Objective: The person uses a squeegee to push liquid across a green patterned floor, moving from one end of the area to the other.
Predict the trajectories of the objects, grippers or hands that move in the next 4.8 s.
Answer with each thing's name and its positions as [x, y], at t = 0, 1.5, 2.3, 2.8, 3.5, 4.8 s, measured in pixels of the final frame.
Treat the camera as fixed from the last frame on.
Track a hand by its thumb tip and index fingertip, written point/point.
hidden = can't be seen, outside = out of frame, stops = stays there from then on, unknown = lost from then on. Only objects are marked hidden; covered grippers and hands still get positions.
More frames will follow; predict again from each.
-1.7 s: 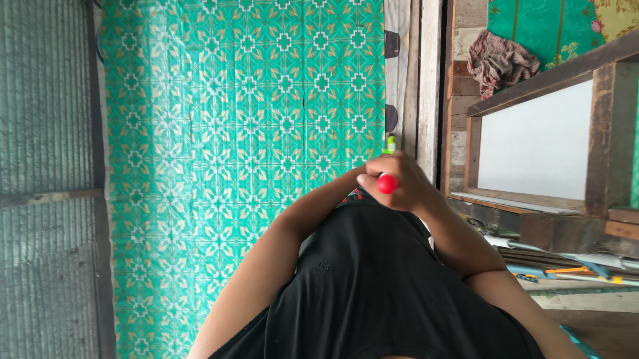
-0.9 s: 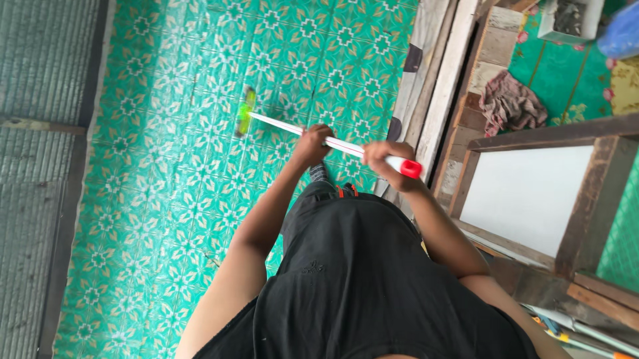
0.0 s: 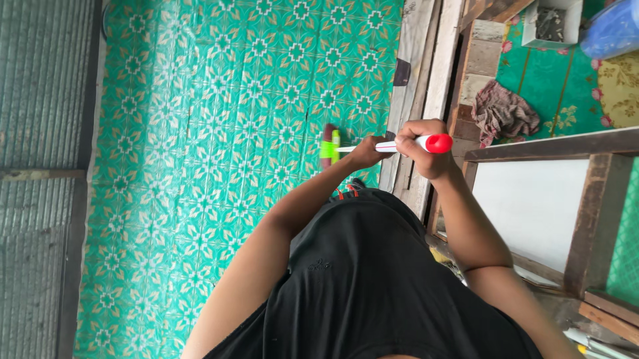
green-headed squeegee broom with white handle: [371, 148] [283, 108] [409, 76] [444, 69] [309, 51] [402, 7]
left hand: [392, 155]/[389, 150] [310, 119]/[305, 112] [418, 92]/[420, 85] [433, 77]/[429, 81] [335, 75]/[328, 72] [418, 34]/[420, 29]
right hand: [400, 140]/[404, 151] [335, 119]/[344, 119] [420, 38]/[438, 50] [447, 42]/[467, 51] [381, 43]/[391, 48] outside

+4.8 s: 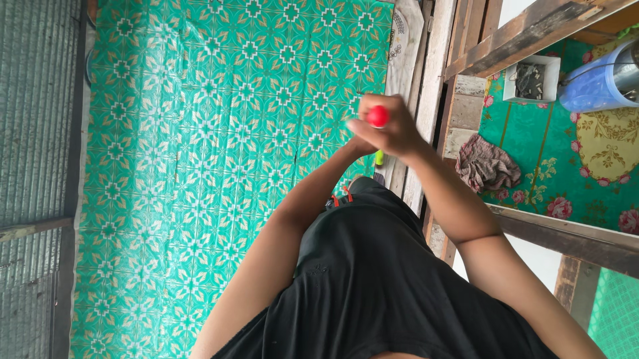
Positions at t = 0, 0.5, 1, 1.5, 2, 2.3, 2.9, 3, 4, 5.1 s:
green-headed squeegee broom with white handle: [377, 132] [325, 117] [312, 119] [406, 101] [323, 67] [300, 54] [293, 21] [298, 30] [402, 31] outside
left hand: [396, 135]/[399, 128] [348, 118]/[345, 116] [340, 124]/[335, 120] [419, 111]/[411, 110] [319, 48]/[324, 56] [299, 41]/[303, 52] [309, 34]/[304, 33] [312, 46]/[308, 48] [423, 51]/[415, 53] outside
right hand: [354, 122]/[370, 127] [394, 95]/[397, 101] [362, 118]/[361, 118] [446, 65]/[452, 86] [243, 40]/[248, 27] [223, 39]/[220, 23] outside outside outside [309, 9]/outside

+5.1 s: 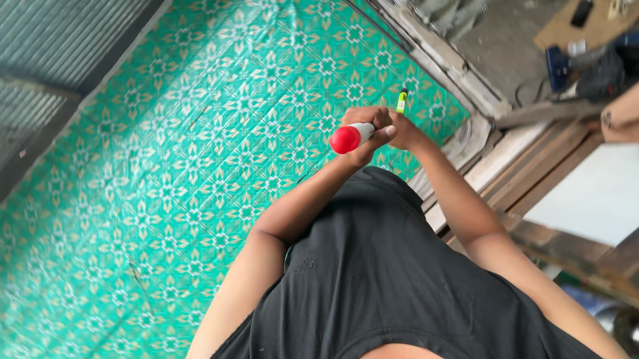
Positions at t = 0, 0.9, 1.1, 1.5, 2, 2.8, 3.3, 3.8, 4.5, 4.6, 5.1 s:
green-headed squeegee broom with white handle: [374, 124] [368, 103] [346, 123] [270, 188] [247, 208] [316, 66] [278, 108] [188, 181] [174, 168] [200, 147] [270, 54]
left hand: [394, 129]/[373, 135] [349, 116]/[355, 125] [326, 130]/[332, 143] [237, 194]/[247, 206] [233, 209]/[230, 218] [287, 84]/[292, 83] [224, 118]/[242, 130] [97, 166]/[125, 183] [181, 224]/[169, 195] [194, 202]/[166, 181] [220, 77]/[222, 88]
right hand: [372, 136]/[369, 113] [359, 115]/[360, 108] [342, 136]/[343, 125] [270, 190]/[271, 187] [237, 186]/[236, 191] [317, 83]/[316, 73] [288, 122]/[281, 110] [208, 184]/[202, 179] [212, 175]/[189, 163] [225, 153]/[214, 151] [271, 69]/[286, 60]

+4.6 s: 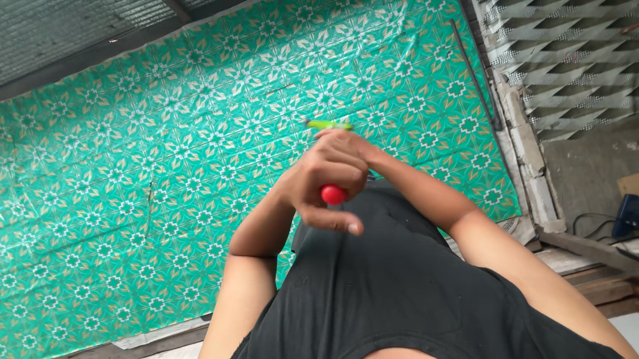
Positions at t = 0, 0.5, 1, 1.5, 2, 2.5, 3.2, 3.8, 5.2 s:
green-headed squeegee broom with white handle: [330, 153] [414, 92] [382, 104] [270, 138] [289, 121] [384, 84] [268, 101] [302, 82] [214, 91]
left hand: [356, 230]/[335, 195] [383, 103]/[377, 112] [343, 110]/[346, 121] [224, 124]/[233, 147] [219, 107]/[223, 131] [340, 69]/[338, 87] [224, 38]/[220, 73] [217, 55]/[231, 73] [150, 28]/[151, 64]
right hand: [324, 154]/[315, 147] [392, 96]/[410, 95] [368, 119]/[371, 105] [278, 151]/[272, 135] [291, 137]/[290, 126] [368, 101]/[372, 96] [260, 123]/[261, 121] [306, 104]/[309, 101] [229, 115]/[235, 118]

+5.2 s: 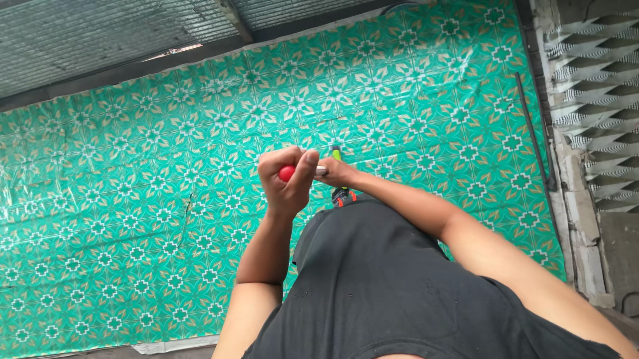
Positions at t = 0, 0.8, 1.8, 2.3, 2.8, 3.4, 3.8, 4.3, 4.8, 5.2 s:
green-headed squeegee broom with white handle: [321, 171] [465, 112] [341, 130] [313, 135] [356, 106] [418, 78] [373, 96] [272, 98] [304, 82] [412, 55]
left hand: [314, 149]/[302, 176] [425, 127]/[428, 123] [340, 101]/[331, 123] [332, 115]/[311, 128] [342, 99]/[322, 114] [378, 60]/[373, 75] [333, 66]/[338, 88] [229, 33]/[236, 67] [250, 23]/[255, 61] [379, 47]/[372, 56]
right hand: [312, 175]/[317, 177] [444, 121]/[444, 119] [323, 146]/[320, 139] [308, 120]/[303, 131] [342, 123]/[343, 117] [401, 97]/[402, 96] [363, 116]/[365, 113] [270, 118]/[271, 116] [306, 105]/[301, 100] [404, 79]/[399, 78]

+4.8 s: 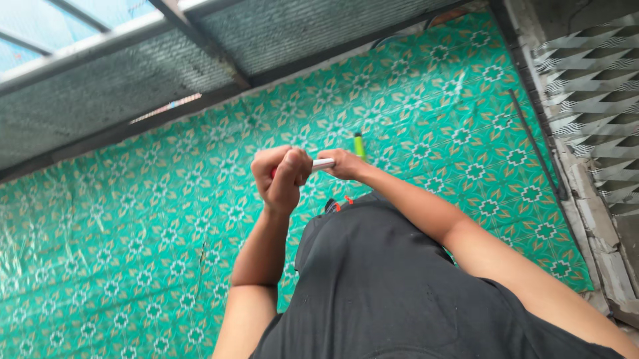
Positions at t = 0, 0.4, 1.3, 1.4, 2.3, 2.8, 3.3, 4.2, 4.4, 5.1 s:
green-headed squeegee broom with white handle: [329, 163] [426, 118] [384, 117] [360, 124] [317, 155] [416, 128] [366, 146] [279, 164] [324, 136] [466, 75]
left hand: [292, 150]/[296, 177] [404, 133]/[398, 140] [340, 111]/[345, 129] [310, 119]/[314, 141] [284, 133]/[287, 157] [386, 127]/[384, 140] [337, 137]/[336, 156] [284, 165]/[264, 174] [317, 134]/[300, 151] [442, 80]/[437, 73]
right hand: [324, 168]/[319, 164] [414, 128]/[409, 128] [389, 126]/[353, 102] [365, 113]/[328, 96] [310, 168]/[311, 164] [402, 139]/[406, 135] [352, 163]/[357, 157] [270, 178]/[266, 177] [321, 152]/[321, 149] [438, 92]/[442, 88]

